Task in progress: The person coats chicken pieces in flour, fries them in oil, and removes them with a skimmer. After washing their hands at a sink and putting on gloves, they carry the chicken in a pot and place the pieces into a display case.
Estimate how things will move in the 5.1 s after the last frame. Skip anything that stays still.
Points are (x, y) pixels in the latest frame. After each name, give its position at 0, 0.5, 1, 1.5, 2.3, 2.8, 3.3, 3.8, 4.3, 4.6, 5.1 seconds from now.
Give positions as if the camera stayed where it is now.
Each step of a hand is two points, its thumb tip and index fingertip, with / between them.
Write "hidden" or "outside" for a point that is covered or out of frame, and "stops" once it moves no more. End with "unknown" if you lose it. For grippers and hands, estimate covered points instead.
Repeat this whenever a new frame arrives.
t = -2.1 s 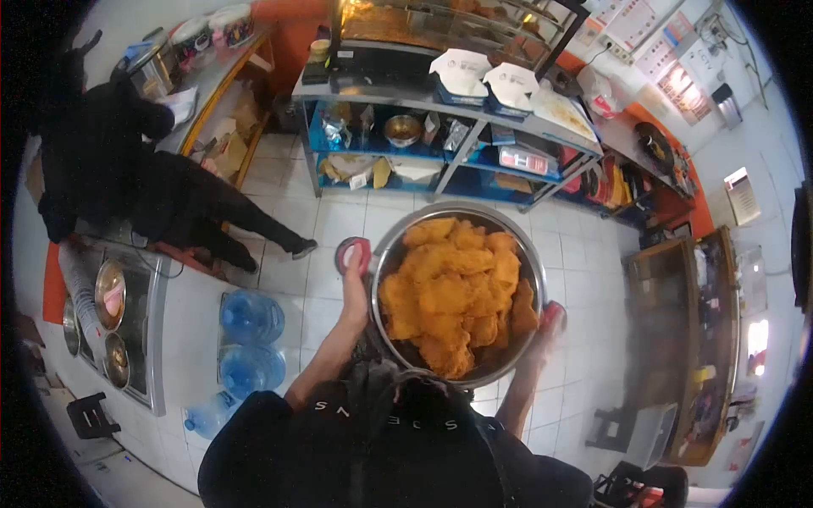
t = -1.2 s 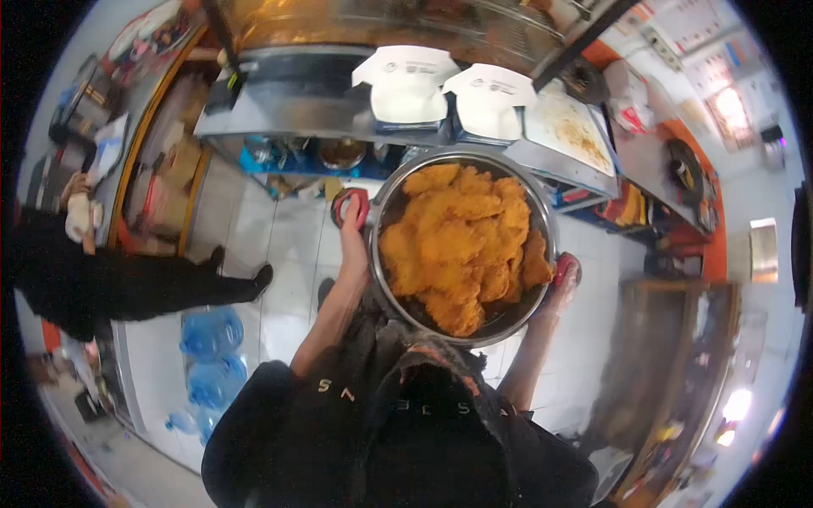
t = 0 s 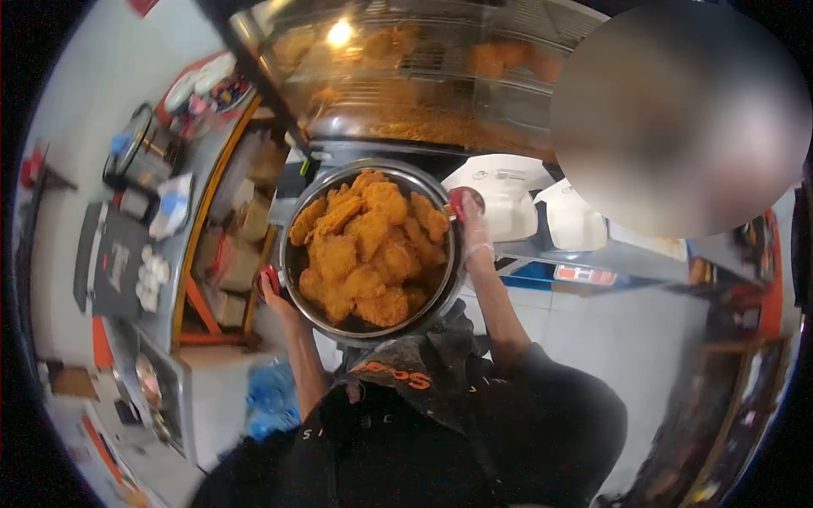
steel pot of fried chicken with red handles: (370, 251) (370, 234) (360, 243) (361, 240) (364, 240) (360, 239) (359, 238) (362, 239) (364, 238) (365, 237) (351, 241)
sliding glass door panel: (495, 83) (495, 83) (495, 83) (495, 83) (582, 108) (515, 92) (438, 71) (449, 60) stops
small fried chicken piece: hidden hidden (659, 71) (659, 71) (659, 71) (659, 71) (659, 71) (659, 71) (653, 77) (660, 70) (660, 216)
left hand: (263, 275)/(276, 265) (261, 239)/(271, 233) (267, 236)/(275, 231) (266, 236)/(274, 230) (264, 236)/(267, 232) (265, 234)/(270, 229) (263, 240)/(268, 233) (265, 237)/(271, 230) (264, 241)/(271, 233) (263, 238)/(273, 229) (261, 236)/(270, 228)
right hand: (469, 197)/(464, 197) (473, 212)/(459, 206) (630, 150)/(643, 144) (626, 144)/(641, 139) (665, 151)/(663, 150) (583, 119)/(585, 113) (534, 124)/(538, 106) (593, 48)/(587, 36) (655, 72)/(654, 59) (677, 82)/(682, 77) (672, 222)/(670, 222)

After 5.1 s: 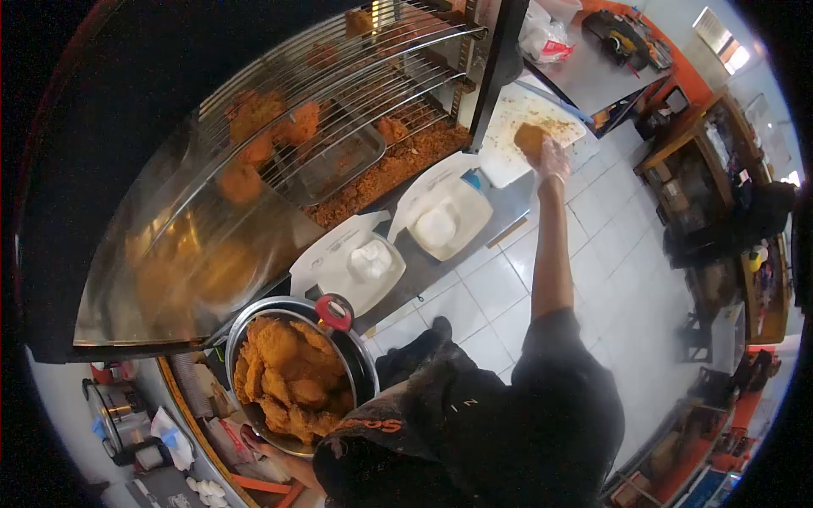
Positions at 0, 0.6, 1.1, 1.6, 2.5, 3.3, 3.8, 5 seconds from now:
small fried chicken piece: (530, 140) (508, 135) stops
pair of fried chicken pieces: (257, 112) (257, 112) (257, 112) (226, 132) (361, 147) (333, 178) (337, 183) (355, 229)
right hand: (546, 135)/(544, 133) (497, 66)/(503, 49) (326, 43)/(307, 22) (238, 148)/(229, 110) (375, 153)/(368, 113) (339, 193)/(340, 154) (356, 187)/(343, 162) (378, 248)/(356, 201)

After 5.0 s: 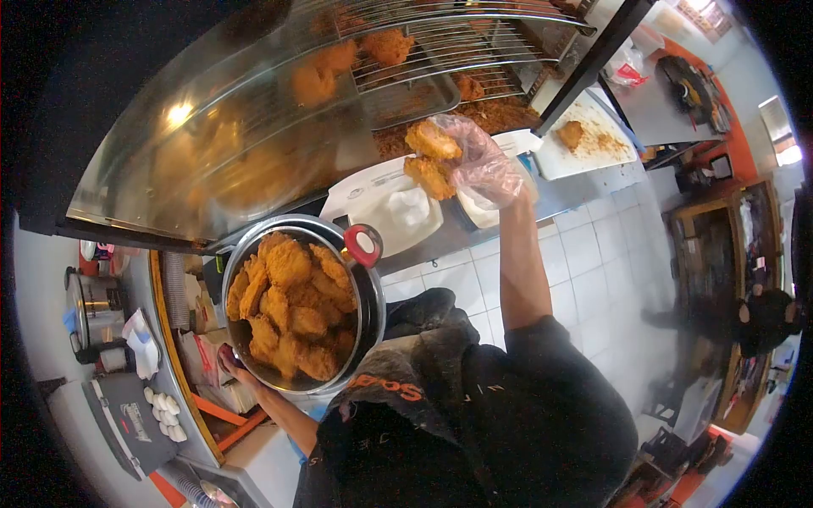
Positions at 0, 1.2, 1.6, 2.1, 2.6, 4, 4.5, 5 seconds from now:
pair of fried chicken pieces: (432, 157) (616, 146) (540, 119) (392, 100) hidden hidden (387, 93) (387, 93)
long fried chicken piece: (330, 265) (330, 265) (330, 265) (330, 265) (330, 265) (481, 176) (553, 151) (551, 150)
right hand: (450, 183)/(441, 131) (620, 165)/(618, 147) (548, 128)/(562, 119) (411, 111)/(432, 84) (390, 190)/(393, 167) (504, 210)/(496, 195) (566, 161)/(563, 162) (564, 188)/(567, 182)

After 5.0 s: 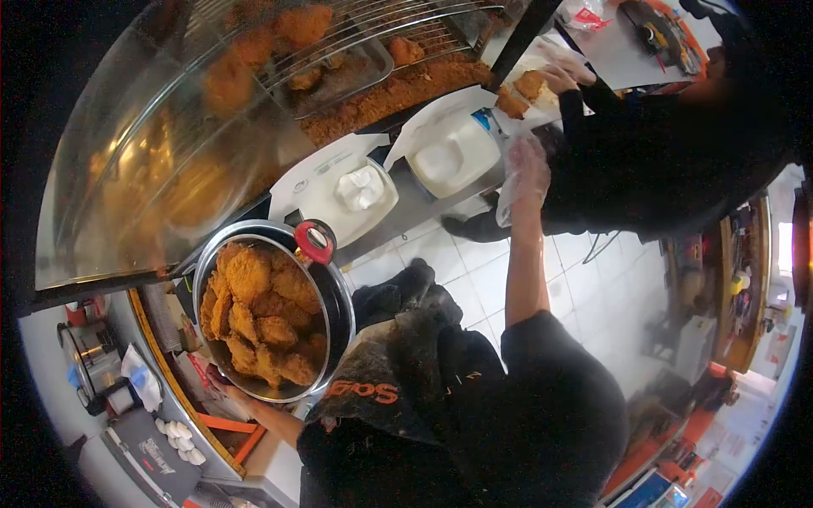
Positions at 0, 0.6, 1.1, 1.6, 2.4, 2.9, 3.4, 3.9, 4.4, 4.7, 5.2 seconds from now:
large fried chicken piece: (269, 305) (269, 305) (246, 313) (331, 141) hidden hidden hidden hidden hidden hidden hidden
round fried chicken piece: (248, 273) (248, 273) (248, 273) (248, 273) (248, 273) (248, 273) (245, 278) outside outside hidden hidden
right hand: (526, 145)/(529, 138) (303, 257)/(302, 234) (228, 343)/(236, 304) (309, 175)/(310, 138) outside (222, 300)/(224, 259) (230, 298)/(230, 267) outside outside (192, 275)/(194, 227) (262, 310)/(258, 274)

